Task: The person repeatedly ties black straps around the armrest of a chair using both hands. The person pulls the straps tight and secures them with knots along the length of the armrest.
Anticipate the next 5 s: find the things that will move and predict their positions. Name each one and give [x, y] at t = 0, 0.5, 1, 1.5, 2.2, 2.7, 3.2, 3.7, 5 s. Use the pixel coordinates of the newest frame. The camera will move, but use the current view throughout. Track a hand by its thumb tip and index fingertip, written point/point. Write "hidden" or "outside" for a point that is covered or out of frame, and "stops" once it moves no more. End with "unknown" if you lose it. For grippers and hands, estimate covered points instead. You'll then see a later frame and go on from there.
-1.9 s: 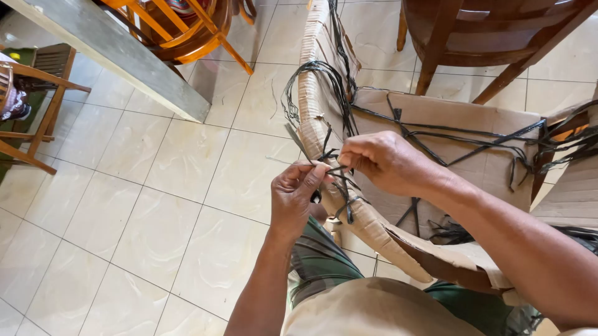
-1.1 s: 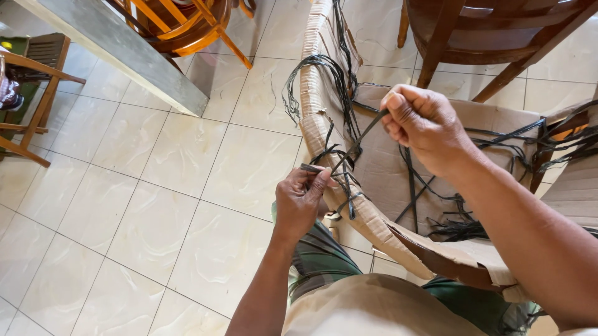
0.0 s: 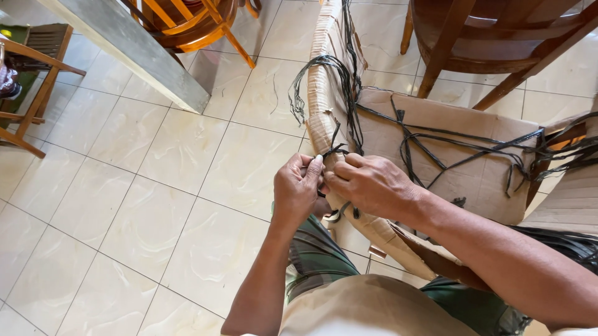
black plastic strap: [323, 171] [331, 187] [342, 173] [359, 166] [350, 163] [344, 161] [338, 161] [341, 164] [342, 164]
left hand: [319, 159]/[324, 171] [350, 195]/[330, 189] [324, 184]/[318, 197] [343, 165]/[348, 176] [348, 167]/[350, 168] [342, 159]/[343, 167] [336, 155]/[326, 154] [340, 173]/[323, 158] [342, 169]/[338, 168]
right hand: [337, 181]/[330, 178] [334, 178]/[343, 183] [361, 157]/[361, 165] [385, 155]/[383, 165] [359, 136]/[335, 133] [352, 162]/[344, 163] [341, 169]/[341, 165] [344, 163]/[341, 160] [347, 164]/[346, 171]

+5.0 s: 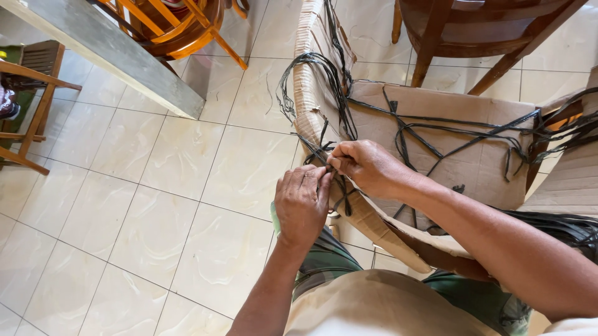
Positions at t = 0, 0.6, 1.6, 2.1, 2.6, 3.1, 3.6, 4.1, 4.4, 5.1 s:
black plastic strap: [329, 166] [331, 169] [343, 188] stops
bundle of black straps: [325, 65] [325, 65] [325, 65] [325, 65] [325, 65] [325, 65] [353, 66] [511, 42] [526, 56] [421, 102]
left hand: [330, 171]/[326, 169] [318, 181]/[317, 184] [312, 222]/[282, 202] [304, 211]/[283, 201] [302, 213]/[275, 200] [304, 211]/[274, 198] [303, 209]/[274, 197] [299, 202]/[272, 191] [267, 166]/[262, 161] [387, 41]/[402, 47]
right hand: [335, 165]/[335, 171] [339, 149]/[347, 153] [410, 104]/[405, 101] [403, 155]/[402, 147] [392, 128]/[392, 113] [345, 101]/[343, 59] [354, 68]/[352, 75] outside/[520, 3] outside/[527, 16] [453, 124]/[454, 127]

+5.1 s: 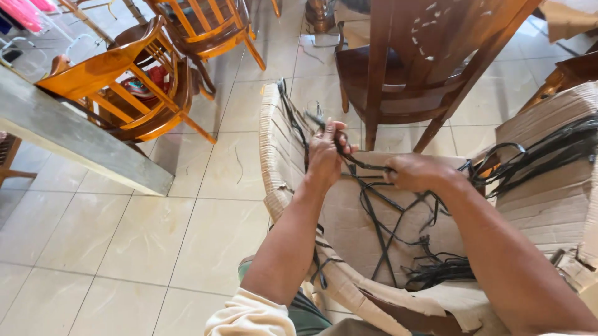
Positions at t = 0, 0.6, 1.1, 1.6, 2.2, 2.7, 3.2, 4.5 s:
bundle of black straps: [364, 166] [382, 152] [385, 160] [380, 197] [386, 217] stops
black plastic strap: hidden hidden hidden [374, 143] [367, 137] [362, 134] [340, 159] [312, 222]
left hand: [329, 121]/[340, 125] [387, 158]/[392, 161] [362, 133]/[368, 122] [363, 133]/[373, 139] [348, 127]/[362, 139] [332, 126]/[344, 140] [314, 167]/[314, 176] [274, 214]/[278, 218]
right hand: [393, 183]/[395, 185] [386, 130]/[380, 134] [388, 133]/[381, 136] [406, 153]/[411, 156] [379, 143]/[377, 141] [388, 138]/[387, 138] [371, 128]/[372, 155] [312, 211]/[312, 216]

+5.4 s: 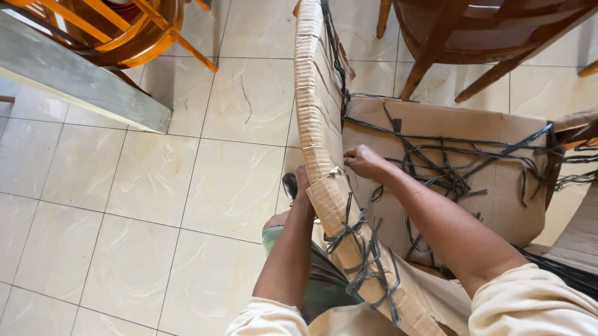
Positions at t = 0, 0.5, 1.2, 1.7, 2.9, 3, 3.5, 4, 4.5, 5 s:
black plastic strap: [342, 166] [341, 160] [332, 125] [315, 109] [297, 107] [297, 107] [296, 118] [285, 106] [272, 130] [290, 95]
left hand: [320, 158]/[325, 162] [263, 136]/[267, 140] [271, 98]/[275, 101] [312, 115]/[317, 114] [292, 104]/[300, 114] [291, 101]/[300, 112] [278, 101]/[288, 116] [245, 98]/[257, 105] [239, 88]/[244, 90] [278, 89]/[270, 86]
right hand: [345, 163]/[341, 164] [358, 154]/[356, 167] [339, 117]/[342, 129] [315, 107]/[319, 108] [316, 66]/[312, 83] [313, 65]/[313, 81] [307, 126]/[297, 118] [308, 110]/[310, 118] [328, 100]/[332, 108] [301, 88]/[294, 81]

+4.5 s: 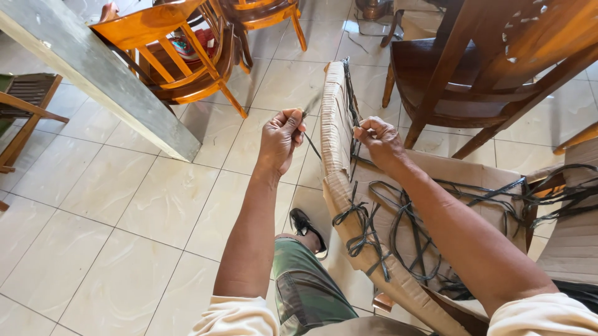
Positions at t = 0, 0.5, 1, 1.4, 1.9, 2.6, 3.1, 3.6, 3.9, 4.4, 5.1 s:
black plastic strap: [312, 146] [331, 121] [341, 126] [335, 120] [329, 141] [332, 138] [331, 137] [332, 133] [333, 130] [339, 130] [333, 139]
left hand: [298, 111]/[300, 113] [324, 115]/[318, 113] [342, 134]/[340, 131] [324, 128]/[329, 132] [337, 147]/[342, 149] [334, 133]/[337, 150] [328, 133]/[334, 147] [327, 132]/[332, 142] stops
right hand: [355, 131]/[358, 137] [340, 116]/[336, 111] [351, 107]/[350, 129] [360, 105]/[348, 123] [326, 120]/[323, 126] [341, 132]/[337, 133] [337, 124]/[342, 135] [343, 107]/[342, 125] [355, 98]/[352, 115] [377, 95]/[369, 114] [358, 125]/[353, 106]

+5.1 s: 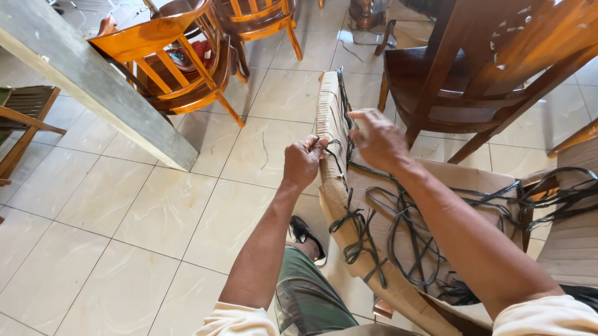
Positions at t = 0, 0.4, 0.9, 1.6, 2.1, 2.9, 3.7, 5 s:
black plastic strap: [331, 147] [326, 147] [325, 151] [322, 158] [331, 159] [333, 159] [334, 158] [337, 155]
left hand: [327, 140]/[327, 151] [325, 140]/[326, 153] [323, 136]/[323, 151] [314, 130]/[313, 130] [335, 166]/[321, 159] [316, 158]/[319, 172] [318, 159]/[321, 154] [336, 164]/[335, 154]
right hand: [355, 133]/[349, 115] [329, 151]/[323, 134] [333, 151]/[330, 141] [322, 159]/[323, 162] [328, 155]/[328, 156] [351, 156]/[348, 164] [351, 153]/[350, 161] [351, 139]/[353, 148]

